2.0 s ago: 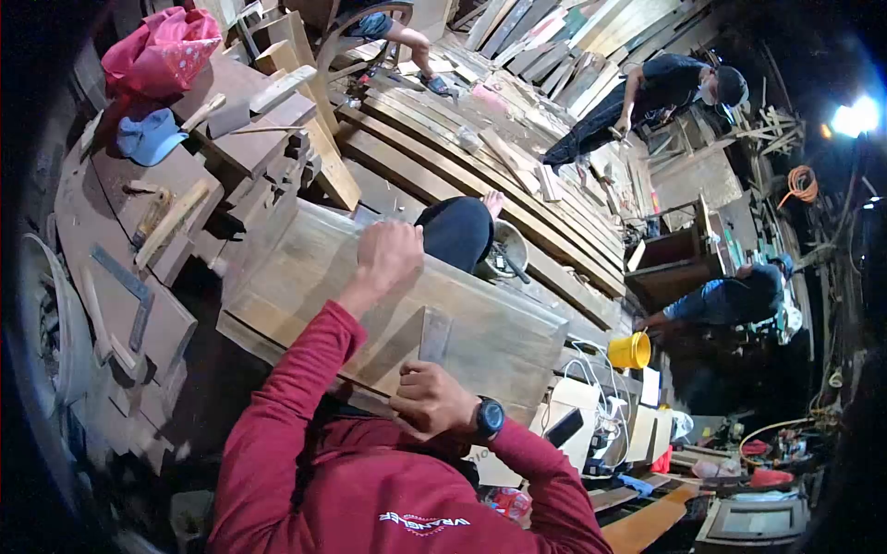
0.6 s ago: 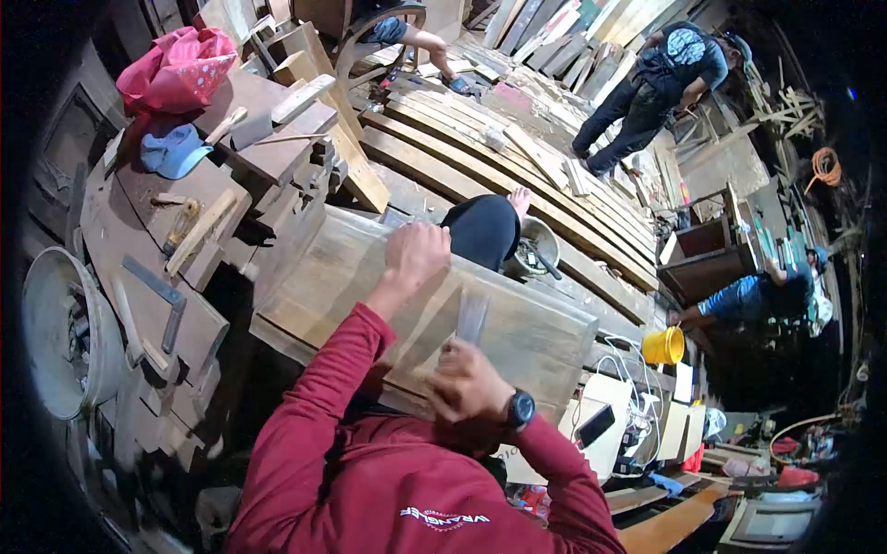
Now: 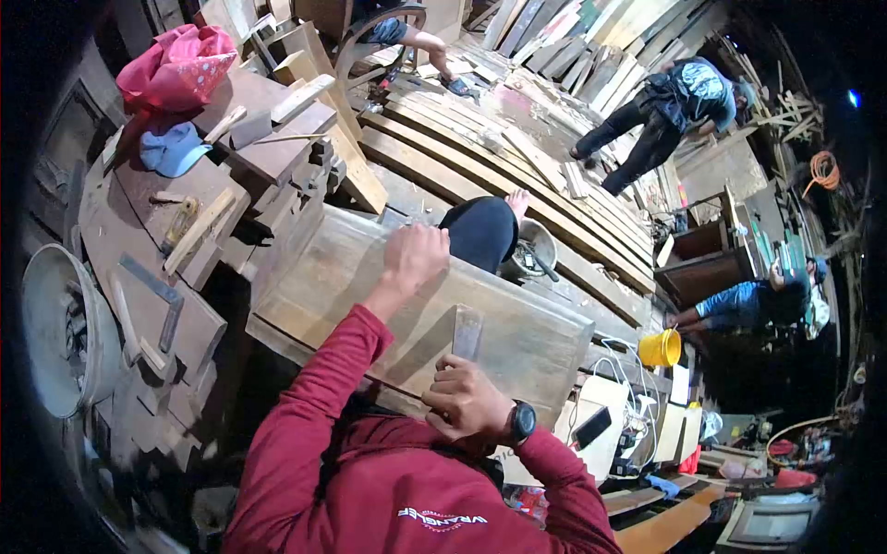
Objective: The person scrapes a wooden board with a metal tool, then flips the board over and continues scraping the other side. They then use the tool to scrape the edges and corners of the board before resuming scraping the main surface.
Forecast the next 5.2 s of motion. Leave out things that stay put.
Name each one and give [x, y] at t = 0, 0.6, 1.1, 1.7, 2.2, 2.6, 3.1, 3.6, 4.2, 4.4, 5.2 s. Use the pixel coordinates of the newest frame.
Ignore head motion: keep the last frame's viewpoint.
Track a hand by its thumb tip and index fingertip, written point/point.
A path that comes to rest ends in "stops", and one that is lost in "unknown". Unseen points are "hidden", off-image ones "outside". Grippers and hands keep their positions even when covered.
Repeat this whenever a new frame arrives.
metal scraper: [466, 341] [448, 370] [446, 379] [519, 340] [509, 336] [528, 339] [490, 328] [466, 343] [481, 308] [517, 329] [510, 337]
right hand: [428, 414]/[437, 405] [410, 446]/[418, 435] [411, 457]/[416, 443] [581, 334]/[580, 337] [579, 331]/[573, 333] [563, 358]/[562, 345] [439, 403]/[427, 372] [421, 415]/[397, 385] [537, 289]/[529, 277] [576, 308]/[569, 294] [565, 319]/[560, 309]

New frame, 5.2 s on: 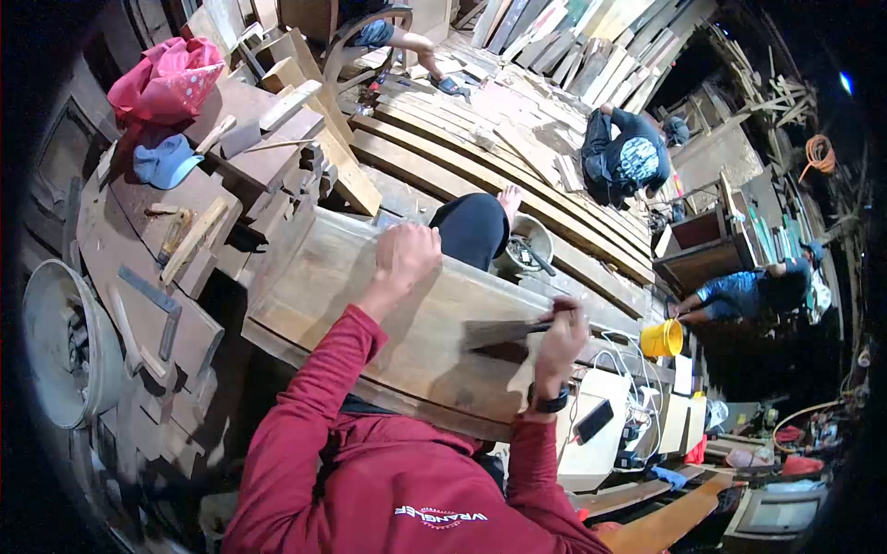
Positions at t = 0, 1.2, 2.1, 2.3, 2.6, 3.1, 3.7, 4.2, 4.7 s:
wooden board: [416, 323] [422, 328] [425, 333] [438, 337] [454, 343] [433, 331] [442, 334] [414, 361] [442, 316]
metal scraper: [502, 332] [490, 348] [503, 342] [499, 348] [530, 359] [531, 370] [559, 372] [578, 364] [565, 365]
left hand: [437, 230]/[422, 243] [438, 230]/[421, 245] [447, 237]/[427, 244] [452, 238]/[431, 244] [373, 202]/[359, 203] [269, 246]/[264, 257] [253, 231]/[254, 256] unknown
right hand: [557, 312]/[551, 302] [561, 342]/[555, 326] [538, 311]/[543, 298] [545, 315]/[548, 305] [580, 334]/[581, 327] [586, 343]/[584, 338] [597, 325]/[587, 329] [608, 311]/[596, 315] [604, 317]/[592, 319]

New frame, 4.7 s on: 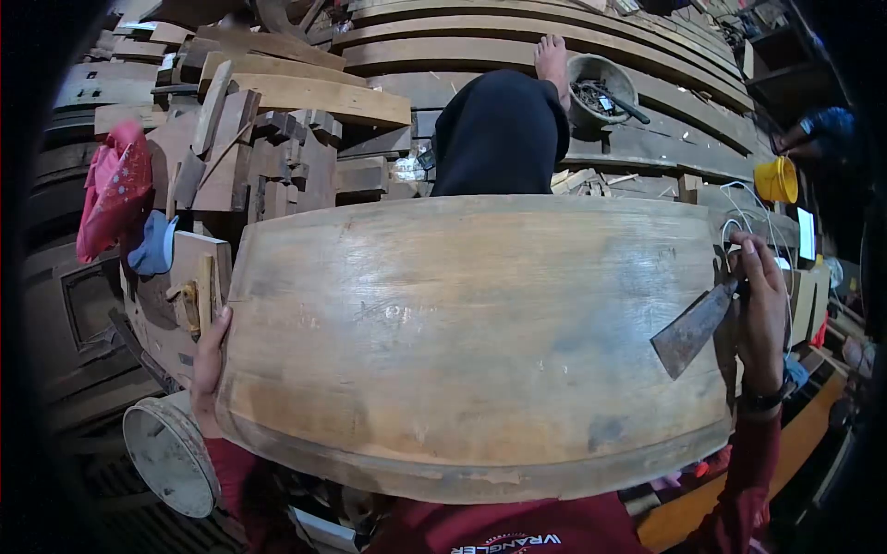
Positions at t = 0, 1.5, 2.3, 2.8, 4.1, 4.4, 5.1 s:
wooden board: [477, 341] [512, 384] [499, 318] [483, 327] stops
metal scraper: [697, 324] [573, 301] [542, 331] [495, 352] [519, 305] [526, 284] [531, 314]
left hand: [224, 303]/[255, 295] [531, 231]/[504, 209] [422, 200]/[416, 205] [443, 198]/[430, 203] [439, 190]/[423, 200] [442, 191]/[421, 202] [448, 185]/[426, 201]
right hand: [752, 241]/[733, 237] [655, 205]/[636, 193] [561, 216]/[589, 186] [502, 277]/[524, 263] [566, 234]/[585, 178] [577, 220]/[592, 174] [578, 251]/[619, 205]

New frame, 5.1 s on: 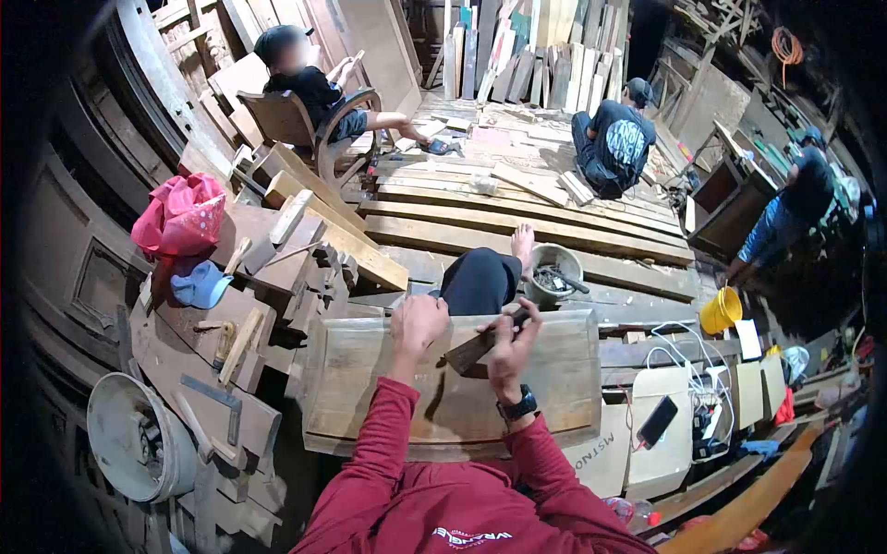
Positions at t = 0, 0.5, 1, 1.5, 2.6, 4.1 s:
right hand: [495, 317]/[512, 297] [480, 305]/[485, 284] [487, 305]/[490, 284] [491, 316]/[493, 299] [497, 308]/[506, 298] [488, 318]/[493, 312]

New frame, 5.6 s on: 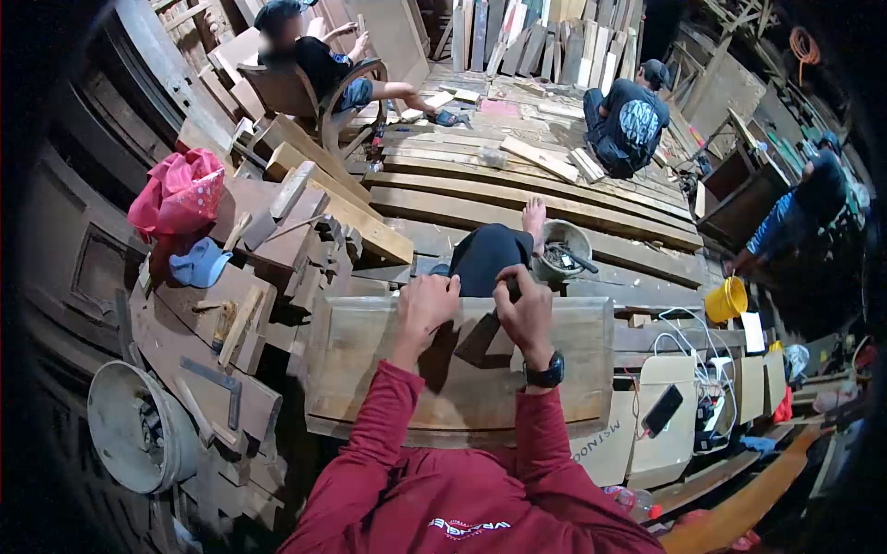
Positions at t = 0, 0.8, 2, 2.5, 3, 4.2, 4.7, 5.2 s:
metal scraper: [484, 332] [475, 365] [480, 346] [481, 343] [486, 334] [482, 330] [475, 332] [460, 354]
left hand: [455, 278]/[445, 290] [460, 276]/[445, 293] outside/[155, 512] unknown
right hand: [498, 283]/[501, 279] [476, 310]/[482, 304] [486, 293]/[491, 291] [489, 291]/[492, 288] [502, 285]/[503, 281] [504, 283]/[511, 279] [483, 286]/[491, 282] [466, 306]/[472, 301]

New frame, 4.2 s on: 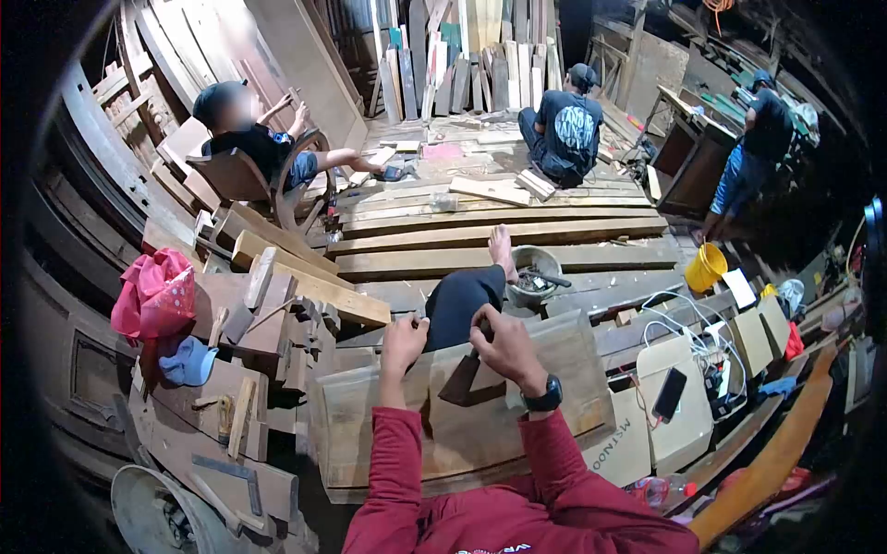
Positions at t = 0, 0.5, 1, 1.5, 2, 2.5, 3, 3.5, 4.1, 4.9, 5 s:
metal scraper: [463, 375] [457, 379] [450, 402] [455, 392] [455, 386] [460, 389] [457, 391] [468, 384] [454, 409] [452, 400] [456, 386]
right hand: [473, 328]/[478, 322] [453, 336]/[460, 330] [444, 357]/[449, 351] [448, 345]/[453, 337] [455, 339]/[460, 336] [455, 341]/[459, 336] [453, 345]/[460, 340] [470, 336]/[474, 332] [445, 362]/[449, 356] [445, 357]/[447, 350] [456, 344]/[459, 337]

